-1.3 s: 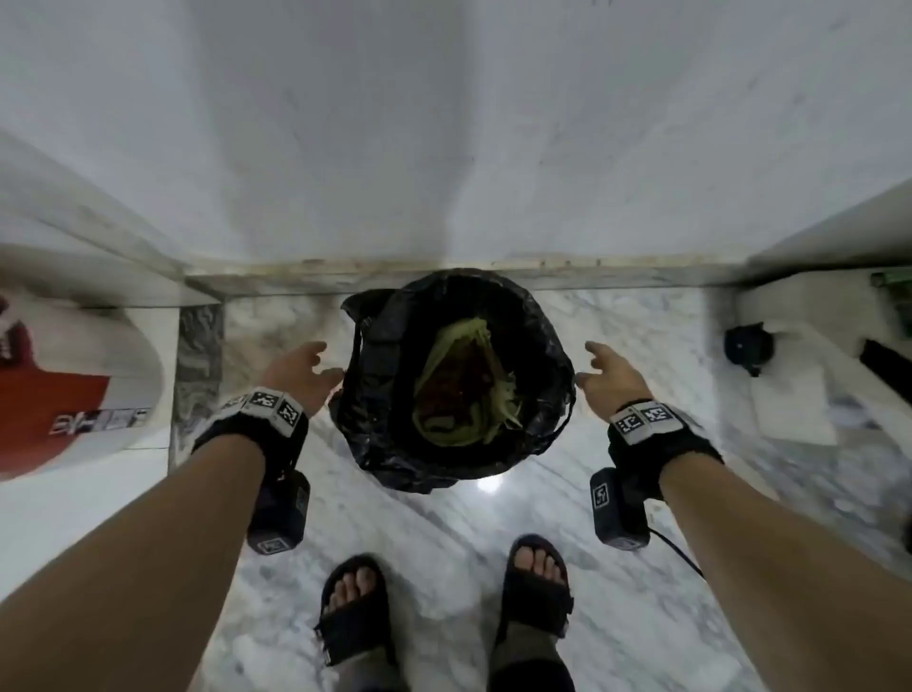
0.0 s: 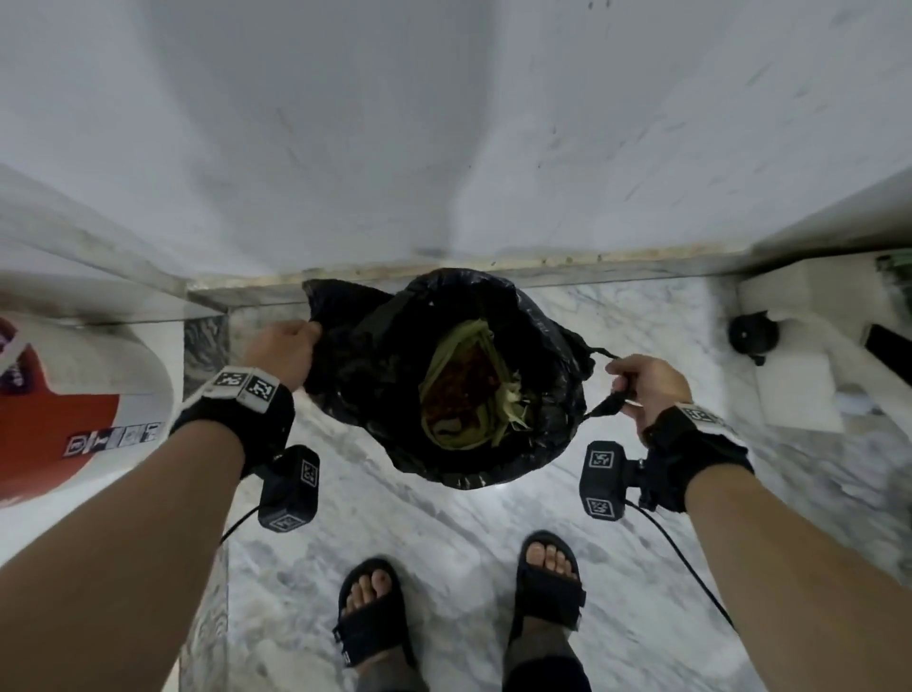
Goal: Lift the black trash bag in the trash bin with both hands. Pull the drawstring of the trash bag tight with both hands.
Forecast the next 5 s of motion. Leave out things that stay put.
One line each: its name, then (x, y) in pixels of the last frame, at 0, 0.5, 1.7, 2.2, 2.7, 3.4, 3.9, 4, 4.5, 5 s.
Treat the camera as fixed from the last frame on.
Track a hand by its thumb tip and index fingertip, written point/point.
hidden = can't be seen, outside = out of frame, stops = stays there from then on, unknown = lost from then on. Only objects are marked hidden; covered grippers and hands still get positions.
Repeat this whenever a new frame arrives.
black drawstring trash bag: (459, 378) (474, 370) (484, 422) (519, 371) (507, 381) (505, 339) (502, 345) (494, 349) (500, 348) (502, 352)
left hand: (320, 322)/(327, 338) (402, 292)/(388, 309) (262, 461)/(278, 468) (505, 276)/(511, 277) (514, 300)/(517, 302) (460, 256)/(453, 257) (384, 299)/(379, 302) (384, 315)/(382, 316) (378, 318)/(378, 329) (376, 330)/(376, 343)
right hand: (609, 371)/(606, 373) (564, 303)/(566, 315) (690, 399)/(702, 431) (582, 295)/(554, 264) (534, 292)/(492, 253) (538, 290)/(551, 281) (579, 310)/(632, 324) (557, 335)/(603, 342) (626, 329)/(658, 343) (612, 336)/(654, 348)

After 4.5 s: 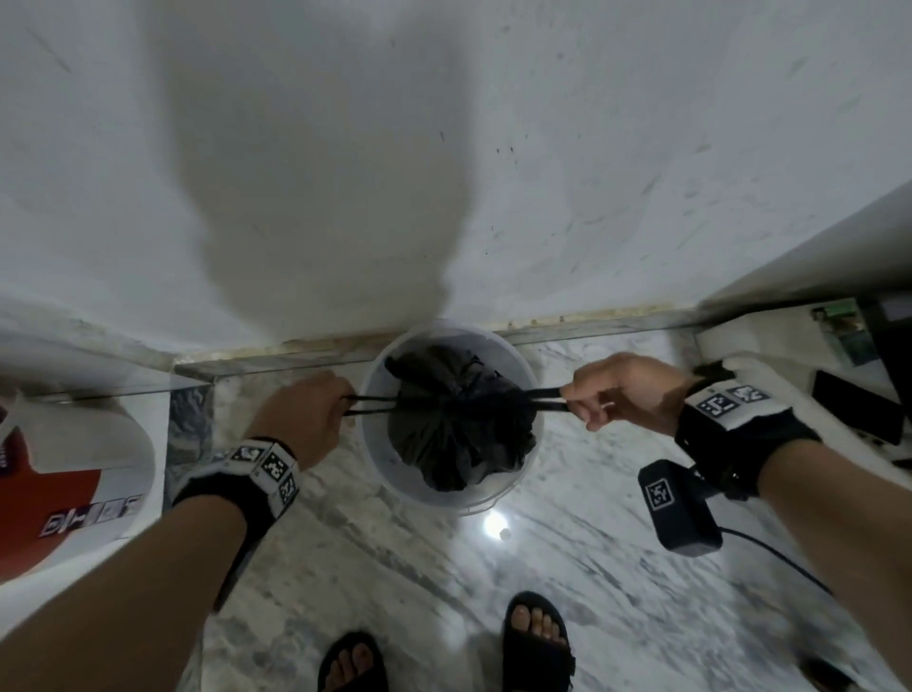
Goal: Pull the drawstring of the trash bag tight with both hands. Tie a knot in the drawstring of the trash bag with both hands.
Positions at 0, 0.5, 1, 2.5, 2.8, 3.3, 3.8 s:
black drawstring trash bag: (456, 417) (457, 421) (461, 417) (462, 460) (467, 461) (470, 426) (468, 416)
left hand: (346, 392)/(348, 401) (343, 404)/(345, 415) (380, 352)/(396, 355) (493, 377)/(493, 390) (498, 391)/(490, 407) (440, 367)/(436, 378) (421, 361)/(407, 370)
right hand: (565, 397)/(595, 408) (553, 404)/(591, 414) (554, 335)/(568, 328) (498, 403)/(463, 356) (486, 425)/(461, 392) (515, 370)/(534, 373) (525, 360)/(543, 375)

